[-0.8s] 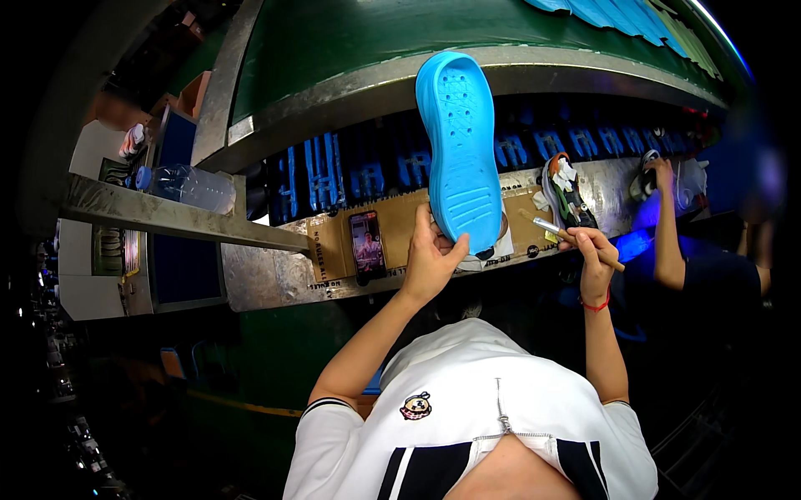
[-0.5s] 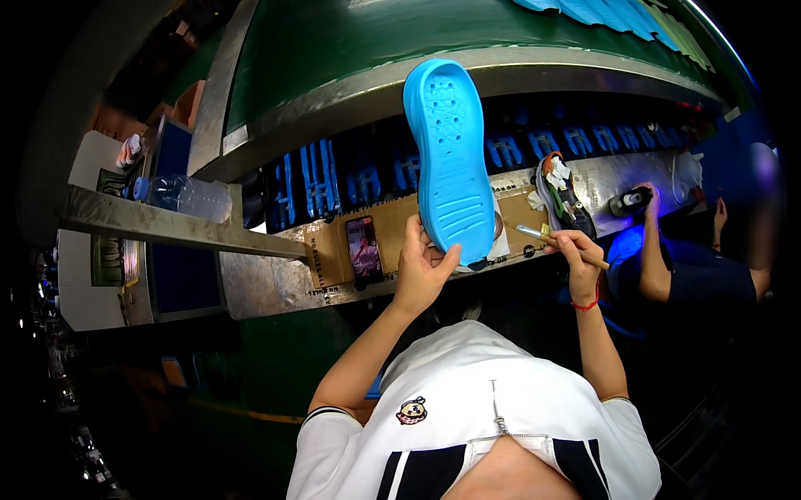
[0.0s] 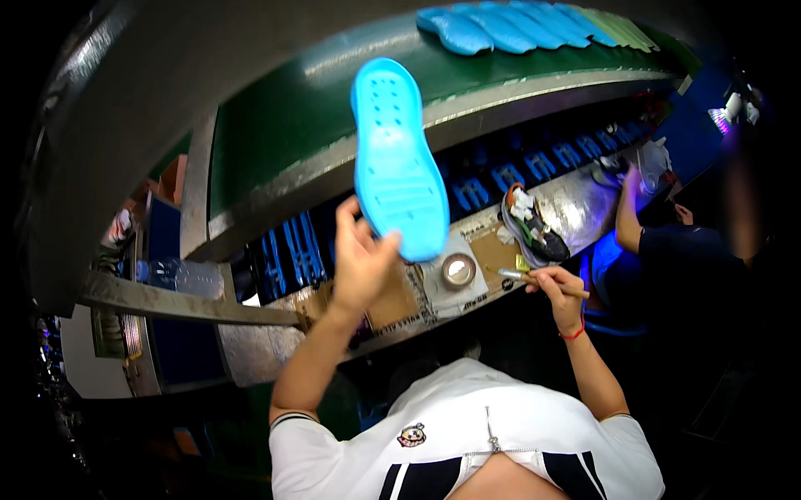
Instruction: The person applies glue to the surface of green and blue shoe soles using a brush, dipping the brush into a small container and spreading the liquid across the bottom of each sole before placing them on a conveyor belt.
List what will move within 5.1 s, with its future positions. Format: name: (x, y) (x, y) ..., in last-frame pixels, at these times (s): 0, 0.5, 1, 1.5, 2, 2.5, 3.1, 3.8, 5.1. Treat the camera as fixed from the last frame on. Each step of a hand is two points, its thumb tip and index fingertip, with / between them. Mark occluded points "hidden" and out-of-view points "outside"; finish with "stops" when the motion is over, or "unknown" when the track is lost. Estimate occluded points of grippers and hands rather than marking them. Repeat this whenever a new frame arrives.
wooden-handled glue brush: (542, 282) (507, 298) (479, 306) (474, 308) (472, 311) (472, 313) (476, 311) (478, 312) (470, 314)
left hand: (395, 224)/(367, 189) (411, 223)/(403, 214) (388, 382)/(382, 385) (376, 390)/(374, 384) (382, 390)/(382, 385) (367, 369)/(371, 377) (337, 302)/(328, 292) (333, 317)/(318, 307) (378, 352)/(364, 334)
right hand: (539, 274)/(530, 274) (505, 291)/(498, 293) (476, 303)/(471, 304) (471, 305)/(466, 305) (470, 308)/(464, 308) (468, 309)/(463, 309) (472, 307)/(468, 307) (475, 306)/(470, 307) (467, 311)/(463, 311)

